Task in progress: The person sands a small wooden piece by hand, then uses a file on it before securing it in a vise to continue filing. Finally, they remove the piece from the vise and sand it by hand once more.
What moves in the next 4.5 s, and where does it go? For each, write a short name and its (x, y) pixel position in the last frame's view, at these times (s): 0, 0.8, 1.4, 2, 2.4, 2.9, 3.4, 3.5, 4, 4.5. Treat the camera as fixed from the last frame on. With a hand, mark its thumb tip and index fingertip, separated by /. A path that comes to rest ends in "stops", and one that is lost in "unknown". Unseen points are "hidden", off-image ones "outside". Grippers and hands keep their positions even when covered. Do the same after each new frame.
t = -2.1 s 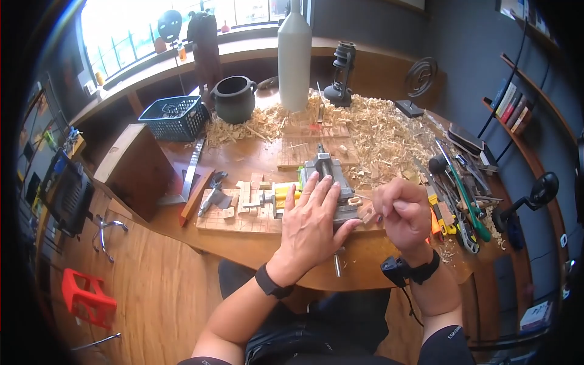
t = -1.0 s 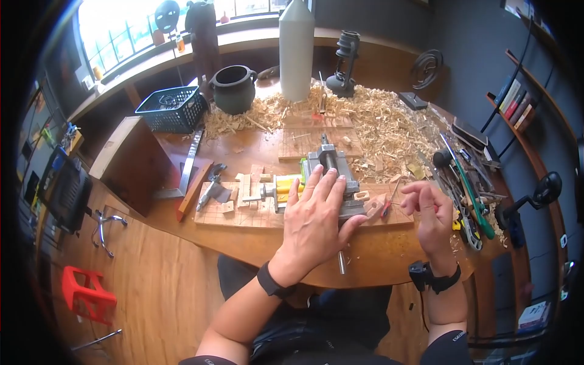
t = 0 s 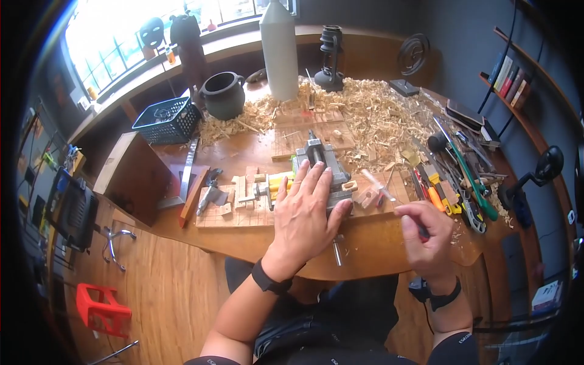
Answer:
flat metal file with red handle: (394, 200) (363, 205) (362, 204) (360, 199) (385, 189) (372, 201) (369, 197) (368, 196) (371, 197) (372, 200)
right hand: (406, 217)/(402, 211) (373, 235)/(366, 209) (370, 236)/(366, 210) (367, 231)/(365, 203) (389, 217)/(383, 196) (387, 222)/(377, 207) (384, 218)/(373, 205) (384, 217)/(373, 204) (387, 217)/(375, 205) (388, 220)/(377, 207)

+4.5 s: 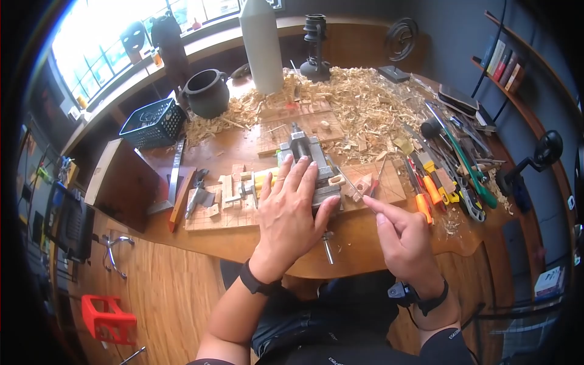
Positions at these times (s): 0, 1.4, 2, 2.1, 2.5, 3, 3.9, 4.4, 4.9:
flat metal file with red handle: (360, 194) (357, 190) (365, 177) (359, 168) (333, 160) (333, 163) (351, 197) (350, 196) (347, 192)
right hand: (379, 215)/(367, 201) (375, 213)/(365, 199) (372, 203)/(364, 188) (366, 187)/(359, 182) (337, 168)/(334, 180) (340, 168)/(332, 176) (365, 237)/(358, 201) (358, 241)/(357, 203) (356, 238)/(356, 199)

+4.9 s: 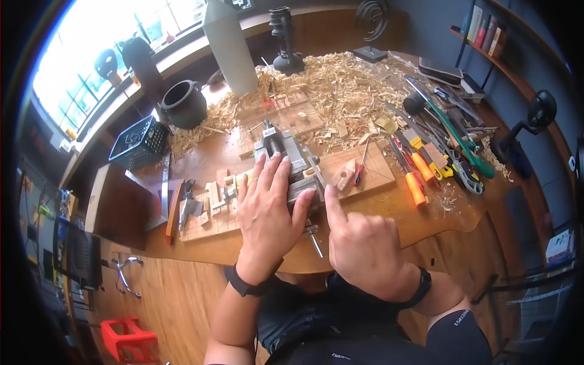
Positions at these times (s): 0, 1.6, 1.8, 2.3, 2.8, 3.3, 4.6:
right hand: (339, 230)/(334, 189) (331, 217)/(330, 181) (333, 214)/(332, 177) (325, 217)/(330, 176) (326, 218)/(330, 178) (326, 216)/(330, 178) (338, 212)/(322, 191)

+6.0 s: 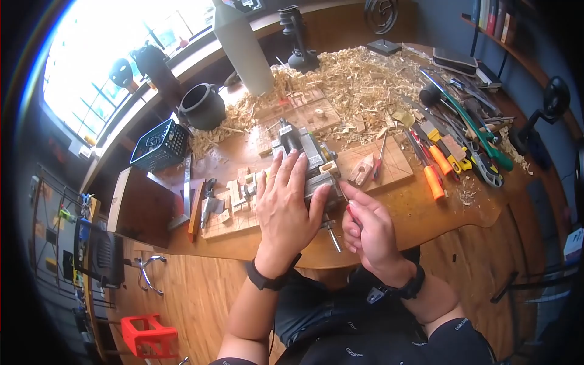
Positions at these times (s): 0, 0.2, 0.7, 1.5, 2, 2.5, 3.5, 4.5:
flat metal file with red handle: (340, 185) (336, 183) (339, 186) (343, 192) (340, 185) (369, 163) (381, 91) (380, 95)
right hand: (353, 201)/(339, 184) (350, 199)/(335, 182) (354, 204)/(338, 184) (359, 207)/(340, 187) (358, 203)/(340, 184) (382, 194)/(368, 165) (389, 115)/(384, 94) (387, 115)/(381, 96)

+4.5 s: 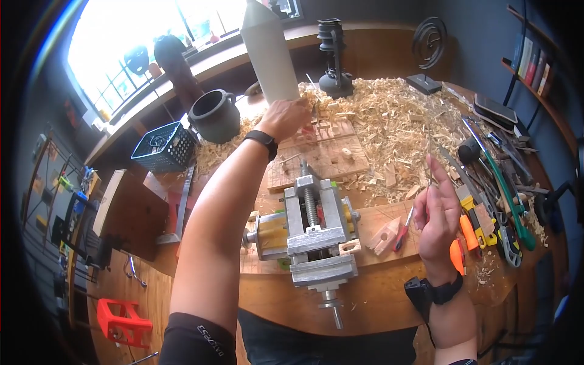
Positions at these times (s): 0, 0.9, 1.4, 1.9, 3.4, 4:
flat metal file with red handle: (429, 157) (428, 155) (428, 154) (428, 155) (420, 166) (368, 256)
left hand: (306, 119)/(303, 121) (306, 126)/(303, 123) (308, 128)/(303, 123) (304, 127)/(303, 126) (285, 157)/(286, 153) (311, 248)/(310, 233)
right hand: (433, 185)/(429, 156) (431, 186)/(427, 158) (431, 187)/(426, 158) (430, 187)/(425, 158) (421, 190)/(416, 162) (397, 292)/(387, 261)

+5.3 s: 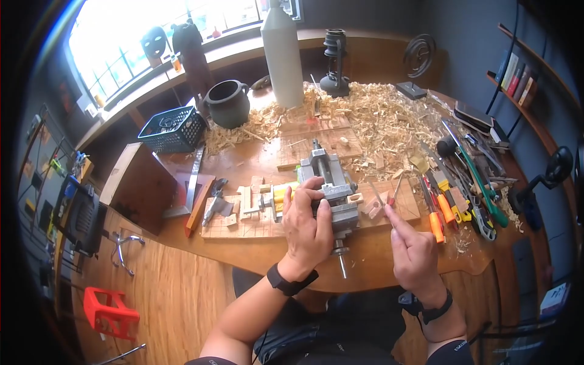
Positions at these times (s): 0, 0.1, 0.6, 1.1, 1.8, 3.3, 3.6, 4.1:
flat metal file with red handle: (382, 203) (371, 206) (370, 205) (369, 206) (371, 206) (371, 191) stops
right hand: (394, 233)/(388, 209) (391, 236)/(384, 209) (385, 234)/(377, 211) (384, 236)/(376, 211) (385, 234)/(378, 211) (386, 183)/(393, 190) stops

